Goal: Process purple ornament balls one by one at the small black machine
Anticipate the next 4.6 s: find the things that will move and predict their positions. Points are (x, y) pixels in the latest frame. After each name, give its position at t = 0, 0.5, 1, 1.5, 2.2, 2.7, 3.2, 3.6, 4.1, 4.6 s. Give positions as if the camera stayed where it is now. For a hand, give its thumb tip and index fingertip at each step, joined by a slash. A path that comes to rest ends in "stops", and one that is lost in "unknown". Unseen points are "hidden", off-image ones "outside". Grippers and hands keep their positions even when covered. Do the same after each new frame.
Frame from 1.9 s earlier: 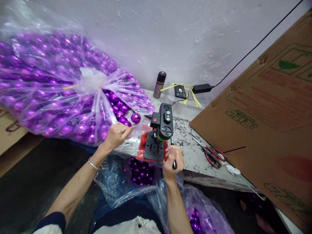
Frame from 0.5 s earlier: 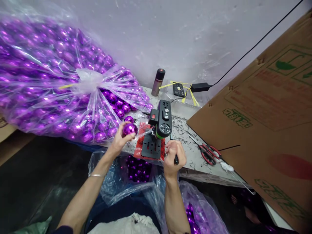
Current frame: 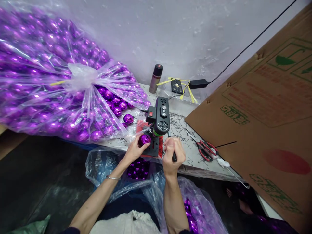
black machine lever handle: (174, 157) (173, 158) (171, 161) (166, 162) (166, 161) (170, 160) (172, 159) (174, 158) (173, 160) (172, 161)
purple ornament ball: (145, 140) (151, 142) (152, 141) (152, 140) (151, 141) (137, 165) hidden hidden hidden hidden
purple ornament ball: (128, 120) (128, 120) (128, 120) (128, 120) (128, 120) (128, 120) (133, 122) (150, 140) stops
left hand: (149, 143)/(144, 133) (153, 147)/(150, 136) (154, 146)/(151, 135) (156, 147)/(152, 135) (156, 146)/(152, 134) (138, 130)/(136, 122) (139, 125)/(133, 116) (154, 146)/(150, 135) stops
right hand: (170, 142)/(163, 150) (169, 144)/(162, 151) (167, 148)/(160, 153) (166, 153)/(158, 156) (166, 151)/(159, 156) (167, 147)/(161, 154) (168, 145)/(162, 153) (170, 143)/(163, 151) (169, 145)/(162, 152) (168, 146)/(161, 152)

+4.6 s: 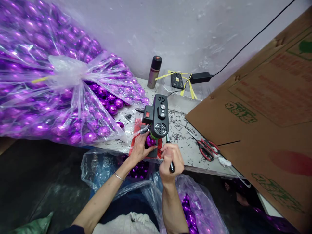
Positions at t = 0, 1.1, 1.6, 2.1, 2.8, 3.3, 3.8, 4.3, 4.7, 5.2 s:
black machine lever handle: (172, 167) (165, 167) (168, 167) (168, 166) (168, 167) (168, 167) (169, 167) (166, 168) (165, 167) (161, 166)
purple ornament ball: (151, 141) (150, 142) (150, 143) (143, 154) hidden hidden hidden hidden hidden hidden
purple ornament ball: (119, 126) (119, 126) (119, 126) (124, 130) (131, 134) (144, 139) (150, 141) stops
left hand: (154, 144)/(150, 134) (155, 146)/(151, 135) (155, 147)/(150, 135) (124, 125)/(127, 122) (126, 126)/(132, 127) (149, 144)/(145, 133) (151, 146)/(150, 133) (153, 147)/(150, 135) stops
right hand: (167, 151)/(159, 157) (164, 157)/(157, 160) (167, 154)/(159, 160) (166, 153)/(158, 160) (165, 152)/(158, 159) (165, 153)/(158, 159) (166, 152)/(158, 159) (164, 155)/(157, 159) (164, 157)/(156, 160) (163, 157)/(156, 161)

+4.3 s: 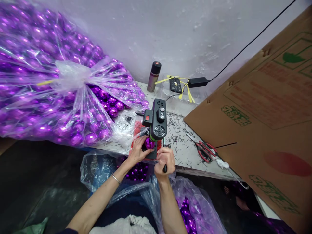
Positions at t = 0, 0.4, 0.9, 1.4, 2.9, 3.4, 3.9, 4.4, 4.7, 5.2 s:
black machine lever handle: (165, 168) (164, 168) (160, 167) (168, 167) (174, 163) (172, 164) (170, 166) (164, 168) stops
purple ornament ball: (149, 143) (149, 143) (150, 144) (141, 155) hidden hidden hidden hidden hidden hidden
left hand: (152, 149)/(149, 137) (152, 148)/(150, 137) (154, 149)/(150, 137) (141, 151)/(138, 136) (150, 150)/(146, 137) (151, 150)/(149, 137) stops
right hand: (164, 155)/(157, 160) (163, 157)/(156, 160) (163, 158)/(155, 162) (168, 152)/(159, 160) (169, 146)/(162, 156) (168, 149)/(160, 156) (166, 151)/(158, 157) (163, 156)/(155, 160) (163, 157)/(156, 160) (165, 155)/(157, 161)

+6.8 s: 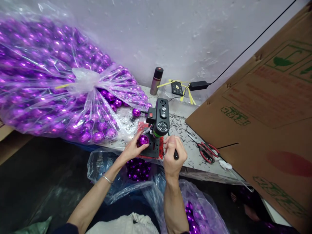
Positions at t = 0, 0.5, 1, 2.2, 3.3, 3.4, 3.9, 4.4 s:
black machine lever handle: (176, 155) (175, 157) (171, 161) (171, 162) (169, 162) (169, 161) (176, 155) (175, 156)
purple ornament ball: (143, 141) (151, 143) (152, 142) (152, 143) hidden hidden hidden hidden
purple ornament ball: (136, 113) (136, 113) (136, 113) (136, 113) (131, 123) (130, 124) (143, 146) (151, 142)
left hand: (148, 143)/(144, 131) (153, 148)/(152, 136) (154, 148)/(152, 136) (156, 148)/(153, 136) unknown
right hand: (171, 139)/(164, 148) (171, 142)/(164, 150) (167, 148)/(160, 154) (170, 148)/(162, 156) (167, 149)/(160, 156) (167, 148)/(160, 156) (172, 139)/(165, 150) (172, 140)/(165, 149)

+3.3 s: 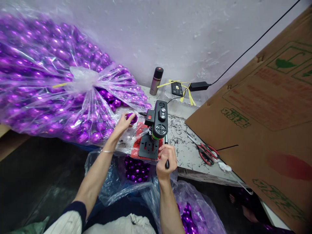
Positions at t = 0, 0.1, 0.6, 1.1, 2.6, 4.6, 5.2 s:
black machine lever handle: (167, 164) (168, 164) (175, 158) (174, 158) (165, 166) (166, 164) (169, 163)
purple ornament ball: (129, 123) (128, 124) (141, 148) (150, 143) (150, 142) hidden hidden
purple ornament ball: hidden hidden hidden hidden hidden (142, 113) (137, 136)
right hand: (166, 150)/(158, 158) (166, 150)/(158, 158) (171, 141)/(164, 152) (171, 142)/(163, 151) (164, 155)/(157, 159) (166, 151)/(158, 158) (167, 149)/(160, 156)

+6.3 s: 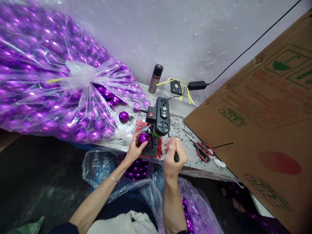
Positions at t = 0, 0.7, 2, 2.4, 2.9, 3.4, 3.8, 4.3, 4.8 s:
black machine lever handle: (176, 157) (171, 161) (161, 163) (175, 159) (168, 162) (177, 156) (174, 158) (165, 164) (165, 163)
purple ornament ball: (144, 139) (150, 141) (151, 142) (149, 146) hidden hidden hidden hidden hidden
purple ornament ball: (124, 117) (124, 117) (124, 117) (124, 117) (124, 116) (146, 141) (152, 141) stops
left hand: (147, 142)/(143, 133) (153, 147)/(150, 136) (152, 147)/(150, 136) (150, 154)/(147, 141) (129, 119)/(126, 112) (148, 146)/(144, 135) (152, 147)/(149, 136) stops
right hand: (172, 141)/(165, 151) (168, 147)/(161, 154) (162, 154)/(156, 158) (171, 146)/(164, 154) (166, 149)/(159, 156) (173, 140)/(165, 151) (171, 143)/(164, 152) (165, 153)/(157, 156) (165, 154)/(157, 157)

